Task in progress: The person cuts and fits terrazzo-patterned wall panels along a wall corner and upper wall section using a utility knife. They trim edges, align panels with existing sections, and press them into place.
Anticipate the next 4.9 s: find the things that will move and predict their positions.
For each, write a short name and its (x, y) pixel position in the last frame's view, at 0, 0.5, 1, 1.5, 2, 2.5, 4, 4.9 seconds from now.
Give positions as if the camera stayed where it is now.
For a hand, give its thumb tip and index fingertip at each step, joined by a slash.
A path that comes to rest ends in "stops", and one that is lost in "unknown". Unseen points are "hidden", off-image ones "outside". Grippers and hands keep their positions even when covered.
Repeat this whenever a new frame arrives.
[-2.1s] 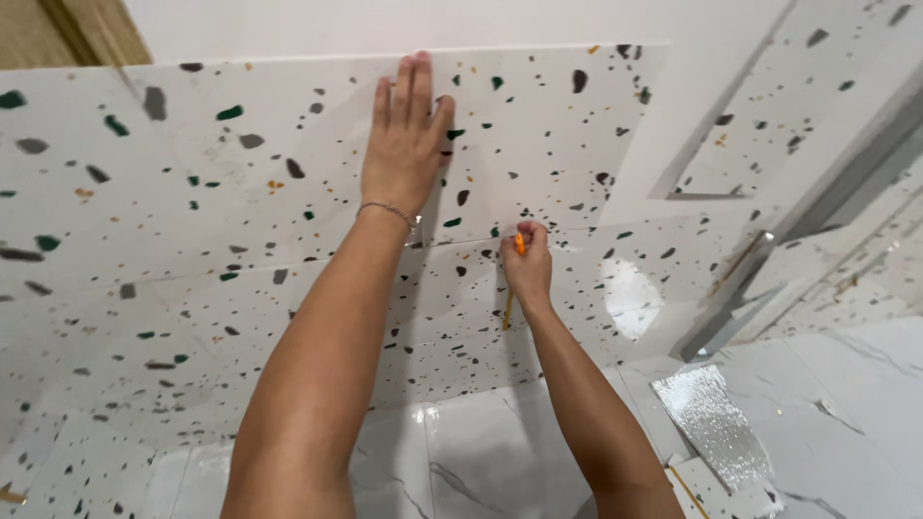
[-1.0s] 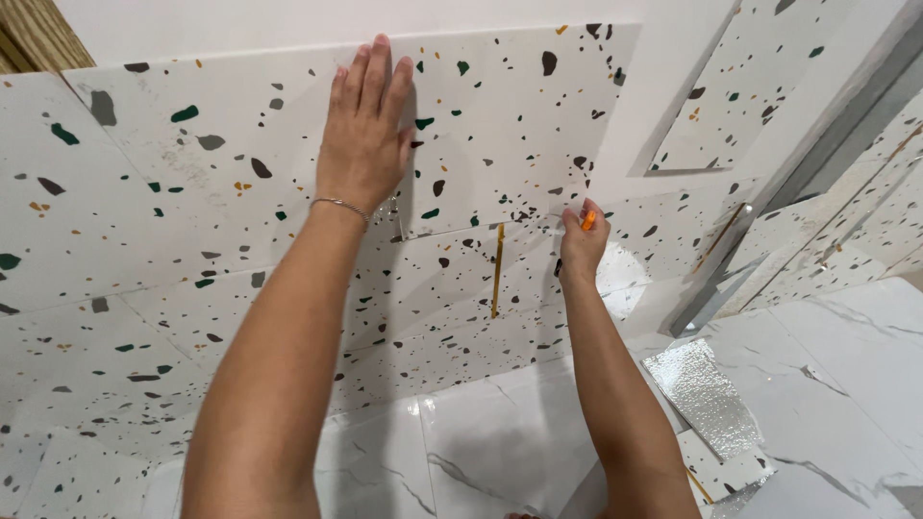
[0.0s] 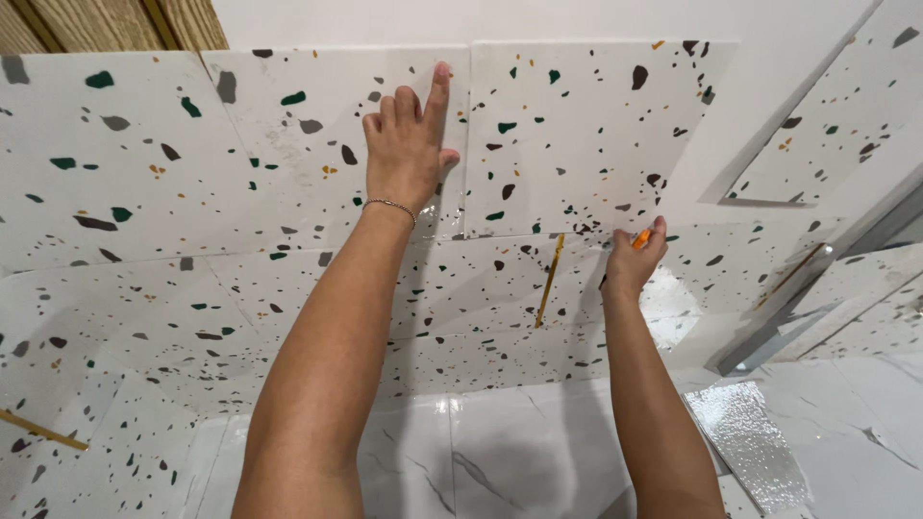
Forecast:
square terrazzo wall panel: (580, 147) (574, 153) (608, 188) (614, 188) (588, 148) (568, 146) stops
orange and black utility knife: (633, 249) (647, 268) (699, 359) (688, 299) (668, 223) (660, 230) (653, 226) (636, 227)
left hand: (455, 161)/(436, 65) (463, 192)/(441, 144) (484, 222)/(478, 215) (488, 223)/(483, 224) (473, 197)/(467, 200) stops
right hand: (620, 230)/(657, 219) (638, 244)/(641, 251) (674, 331)/(678, 335) (670, 278)/(676, 280) (646, 207)/(650, 206) (637, 212)/(641, 212) (634, 214)/(640, 212) (610, 213)/(644, 211)

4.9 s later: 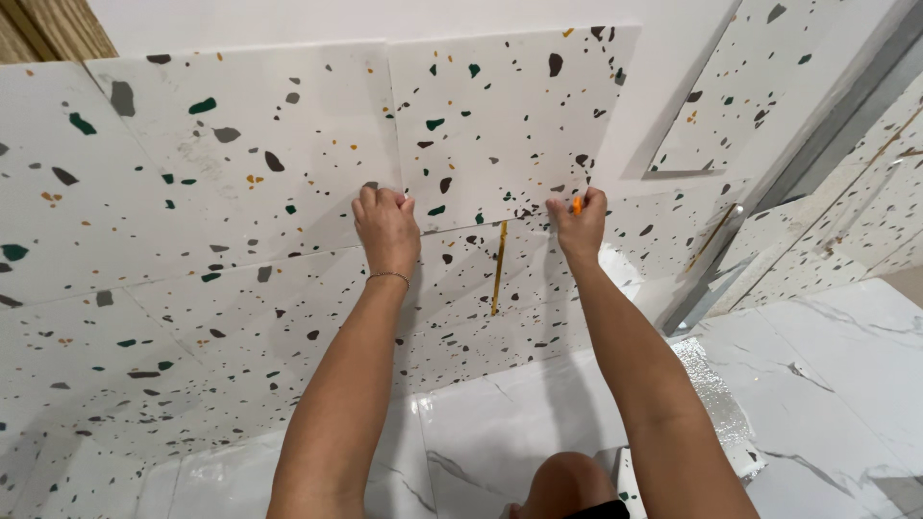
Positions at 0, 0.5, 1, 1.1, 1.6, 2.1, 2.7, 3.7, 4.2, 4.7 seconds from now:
orange and black utility knife: (577, 211) (575, 211) (578, 213) (580, 212) (591, 208) (606, 232) (589, 206) (560, 216) (546, 190) (532, 92)
left hand: (412, 202)/(402, 203) (407, 184)/(399, 168) (409, 127)/(427, 71) (409, 128)/(431, 69) (440, 137)/(429, 67) (449, 164)/(433, 63) (452, 166)/(436, 66) (453, 158)/(435, 61) (452, 155)/(432, 57) (432, 162)/(437, 94)
right hand: (550, 200)/(583, 194) (549, 201)/(586, 194) (551, 202)/(589, 199) (558, 202)/(589, 201) (575, 195)/(583, 202) (591, 213)/(601, 222) (575, 195)/(592, 195) (553, 201)/(555, 205) (538, 170)/(542, 173) (515, 79)/(514, 67)

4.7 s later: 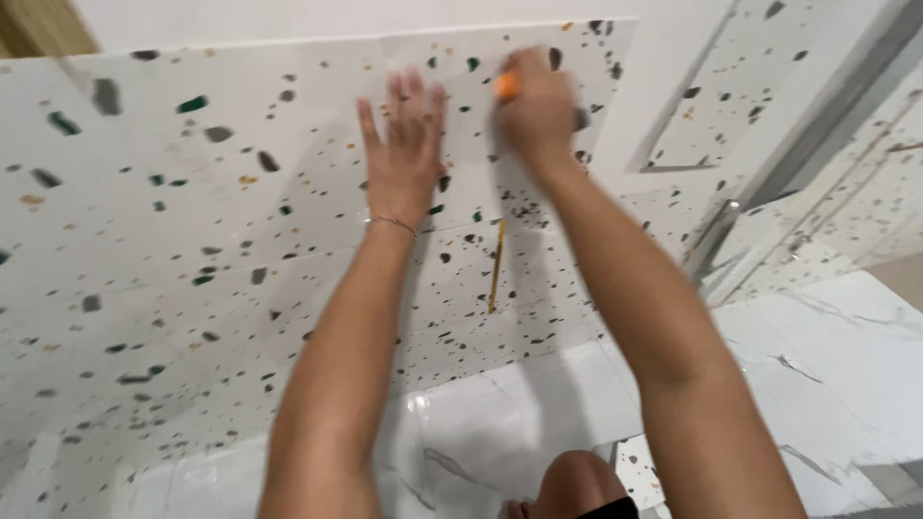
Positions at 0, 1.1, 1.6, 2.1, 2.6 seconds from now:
orange and black utility knife: (528, 95) (356, 206) (169, 391) (61, 481) outside
left hand: (430, 163)/(434, 97) (161, 379)/(173, 366) (67, 495)/(86, 482) outside outside
right hand: (511, 82)/(511, 70) (336, 186)/(341, 188) (158, 399)/(140, 395) (30, 500)/(26, 495) outside

